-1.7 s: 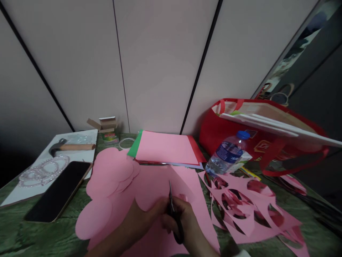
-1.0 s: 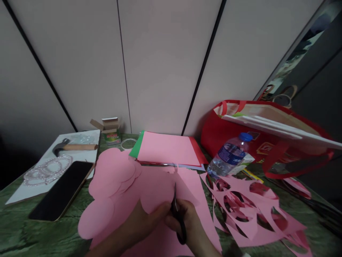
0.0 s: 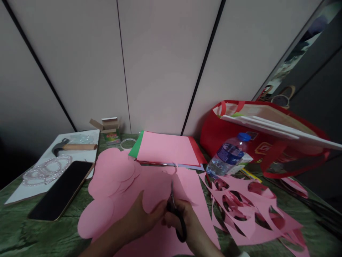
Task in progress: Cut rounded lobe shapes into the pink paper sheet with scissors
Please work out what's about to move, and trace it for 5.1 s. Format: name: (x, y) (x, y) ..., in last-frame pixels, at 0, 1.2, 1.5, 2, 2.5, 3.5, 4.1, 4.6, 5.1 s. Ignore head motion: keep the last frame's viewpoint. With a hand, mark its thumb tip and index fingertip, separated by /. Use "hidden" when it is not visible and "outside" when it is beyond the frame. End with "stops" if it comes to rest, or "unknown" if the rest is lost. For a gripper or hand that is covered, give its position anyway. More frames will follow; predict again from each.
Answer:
pink paper offcut: (184, 186) (187, 185) (187, 186) (186, 185) (187, 185) (182, 180) stops
left hand: (167, 199)/(168, 209) (166, 201)/(171, 202) (167, 199)/(169, 208) (167, 201)/(169, 211) (163, 192)/(160, 206) (166, 201)/(162, 211) (166, 203)/(164, 212) (167, 200)/(163, 206) (165, 196)/(161, 204)
right hand: (162, 215)/(167, 218) (159, 216)/(169, 215) (159, 217)/(167, 216) (160, 215)/(164, 212) stops

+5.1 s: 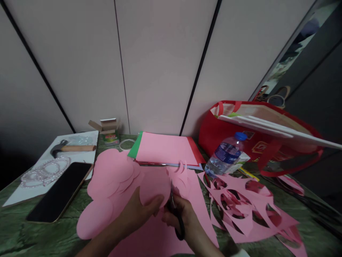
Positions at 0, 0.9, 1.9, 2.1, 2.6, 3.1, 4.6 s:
black-handled scissors: (174, 209) (175, 211) (175, 209) (175, 210) (175, 209) (175, 210) (177, 180)
pink paper circle: (155, 188) (157, 189) (154, 187) (154, 187) (153, 185) (153, 185) (150, 181)
left hand: (163, 196)/(160, 204) (164, 199)/(163, 202) (160, 195)/(157, 204) (160, 194)/(156, 202) (158, 186)/(151, 196) (158, 185)/(150, 197) (152, 180)/(148, 195)
right hand: (160, 216)/(164, 213) (160, 219)/(167, 212) (163, 216)/(166, 211) (163, 217)/(166, 212) (163, 216)/(167, 213) (161, 215)/(166, 214) (159, 184)/(167, 178)

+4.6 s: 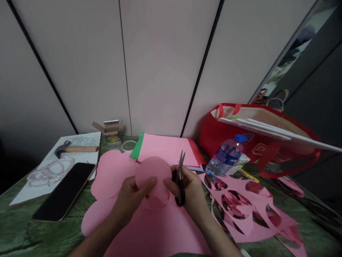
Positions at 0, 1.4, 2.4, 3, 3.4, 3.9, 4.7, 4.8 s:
black-handled scissors: (180, 179) (174, 191) (175, 192) (186, 181) (184, 182) (177, 189) (174, 193) (173, 194)
pink paper circle: (153, 180) (152, 183) (151, 182) (154, 183) (155, 186) (155, 185) (153, 190) (153, 190)
left hand: (155, 179)/(151, 194) (154, 177)/(146, 192) (153, 177)/(145, 192) (156, 181)/(145, 195) (160, 186)/(150, 198) (155, 179)/(153, 188) (158, 185)/(157, 184) (158, 185)/(156, 183)
right hand: (162, 183)/(170, 177) (163, 199)/(168, 198) (162, 199)/(167, 200) (170, 182)/(175, 180) (170, 181)/(175, 176) (164, 192)/(168, 180) (160, 196)/(164, 181) (159, 199)/(163, 182)

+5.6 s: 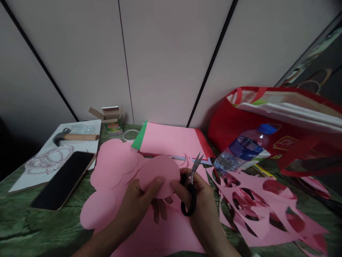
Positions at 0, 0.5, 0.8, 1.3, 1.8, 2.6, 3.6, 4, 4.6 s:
black-handled scissors: (191, 184) (179, 192) (176, 194) (177, 194) (177, 195) (188, 184) (178, 195) stops
pink paper circle: (159, 177) (150, 169) (150, 170) (152, 172) (152, 172) (161, 177) (152, 171) stops
left hand: (166, 179)/(171, 202) (156, 173)/(152, 202) (158, 175)/(147, 206) (160, 182)/(151, 210) (159, 183)/(148, 210) (160, 177)/(151, 202) (157, 177)/(148, 211) (158, 177)/(149, 209) (156, 176)/(145, 208)
right hand: (171, 182)/(177, 175) (164, 193)/(167, 184) (159, 198)/(163, 191) (159, 198)/(165, 196) (160, 196)/(166, 198) (171, 181)/(177, 179) (160, 198)/(165, 194) (160, 198)/(165, 195) (159, 198)/(168, 201)

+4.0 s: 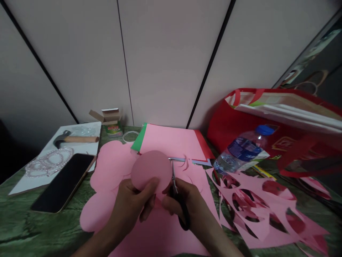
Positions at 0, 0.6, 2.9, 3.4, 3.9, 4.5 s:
black-handled scissors: (177, 196) (177, 195) outside (276, 170) (215, 178) (202, 180)
pink paper offcut: (184, 172) (184, 172) (300, 162) hidden hidden hidden
left hand: (157, 178)/(148, 210) (156, 177)/(144, 209) outside/(184, 209) (169, 245)/(173, 231) (173, 250)/(175, 227) (165, 233)/(168, 237)
right hand: (159, 199)/(165, 196) (158, 199)/(167, 202) (341, 152)/outside unknown

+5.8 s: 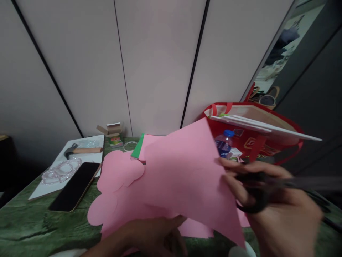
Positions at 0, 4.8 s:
black-handled scissors: (273, 186) (175, 195)
pink paper sheet: (179, 180) (143, 186)
right hand: (226, 177)/(241, 169) (164, 196)/(167, 186)

